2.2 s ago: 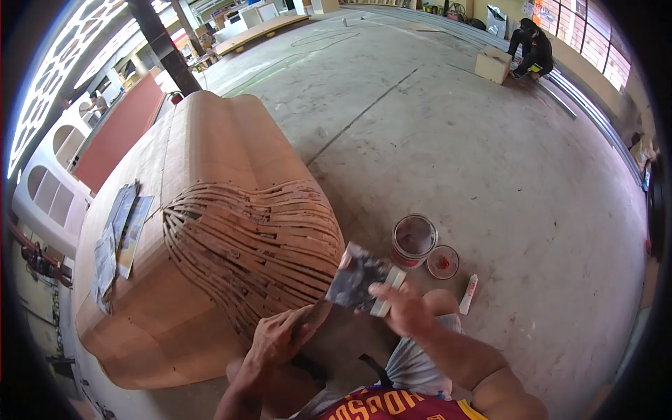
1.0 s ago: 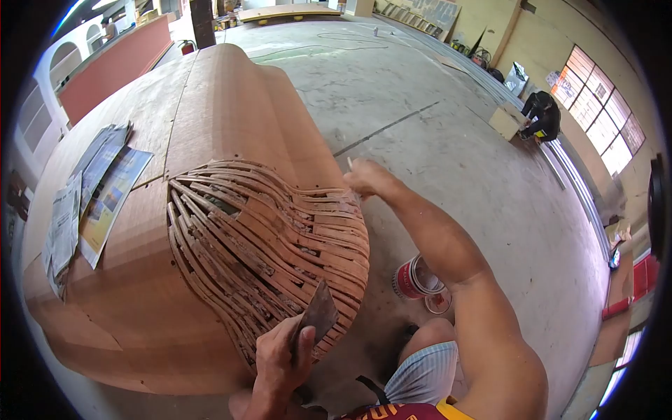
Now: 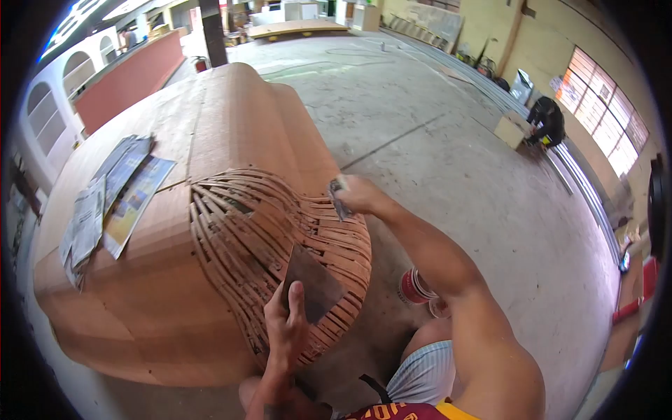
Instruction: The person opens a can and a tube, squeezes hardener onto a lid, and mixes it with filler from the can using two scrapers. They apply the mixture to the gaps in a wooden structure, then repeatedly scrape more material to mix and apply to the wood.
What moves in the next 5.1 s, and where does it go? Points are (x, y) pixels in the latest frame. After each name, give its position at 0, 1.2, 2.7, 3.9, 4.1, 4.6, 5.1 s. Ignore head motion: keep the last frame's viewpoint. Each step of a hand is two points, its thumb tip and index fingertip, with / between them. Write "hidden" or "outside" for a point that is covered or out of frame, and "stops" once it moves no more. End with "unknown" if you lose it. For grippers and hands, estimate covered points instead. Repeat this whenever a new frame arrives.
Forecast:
small scraper with white grip: (340, 197) (434, 354) (344, 323) (491, 321) (526, 304) (470, 302) (454, 292)
wide metal scraper blade: (313, 286) (378, 337) (283, 330) (393, 366) (382, 370) (334, 304) (351, 279)
left hand: (296, 285)/(304, 291) (341, 334)/(360, 326) (272, 330)/(271, 333) (376, 362)/(376, 372) (370, 373)/(370, 371) (331, 304)/(319, 298) (352, 269)/(333, 271)
right hand: (339, 194)/(335, 191) (444, 346)/(431, 349) (349, 315)/(339, 297) (500, 330)/(498, 314) (528, 310)/(528, 299) (474, 305)/(473, 300) (458, 295)/(455, 290)

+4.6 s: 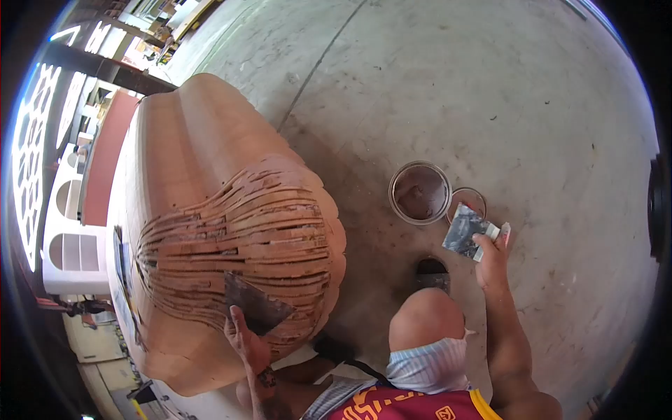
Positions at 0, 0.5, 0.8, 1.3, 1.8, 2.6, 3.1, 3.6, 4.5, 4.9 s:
small scraper with white grip: (469, 232) (446, 217) (441, 194) (423, 185) (418, 190) (419, 198) (422, 190) (431, 144) outside outside
wide metal scraper blade: (255, 304) (265, 270) (265, 271) (266, 277) (265, 279) (264, 275) (261, 274) (348, 217) (274, 374) (275, 392)
left hand: (242, 311)/(240, 302) (247, 269)/(246, 268) (247, 272)/(245, 270) (247, 281)/(245, 280) (246, 285)/(244, 281) (245, 279)/(247, 282) (243, 282)/(247, 282) (324, 216)/(337, 219) (247, 370)/(261, 360) (255, 392)/(265, 382)
right hand: (477, 236)/(475, 227) (453, 220)/(448, 211) (447, 198)/(442, 192) (426, 188)/(427, 180) (416, 186)/(421, 183) (415, 197)/(409, 189) (421, 189)/(413, 183) (442, 143)/(420, 133) outside outside

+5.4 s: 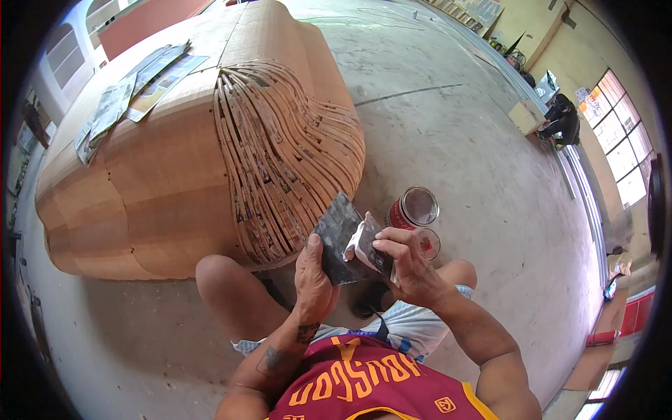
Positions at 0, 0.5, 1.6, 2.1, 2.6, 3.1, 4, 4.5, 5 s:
small scraper with white grip: (377, 248) (395, 247) (406, 255) (428, 238) (430, 249) (424, 233) (421, 251) (395, 244) (485, 241)
wide metal scraper blade: (345, 243) (362, 242) (362, 233) (347, 223) (382, 214) (362, 210) (383, 220) (369, 228) (386, 223)
left hand: (311, 237)/(335, 228) (317, 232)/(341, 222) (330, 229)/(349, 235) (311, 218)/(332, 211) (346, 202)/(368, 202) (322, 203)/(343, 202) (348, 206)/(364, 221) (331, 220)/(356, 218) (369, 212)/(376, 214)
right hand: (394, 264)/(379, 244) (400, 263)/(391, 238) (405, 272)/(395, 248) (441, 222)/(431, 204) (414, 237)/(401, 245) (416, 232)/(409, 251) (395, 242)/(382, 250) (399, 223)/(390, 223) (488, 242)/(490, 237)

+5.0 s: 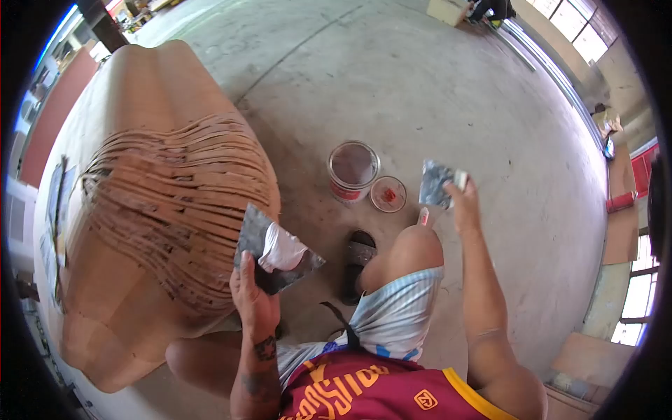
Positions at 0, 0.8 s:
small scraper with white grip: (441, 184) (396, 197)
wide metal scraper blade: (273, 252) (295, 217)
left hand: (243, 254)/(256, 247) (271, 214)/(277, 213)
right hand: (445, 184)/(447, 174) (398, 205)/(393, 198)

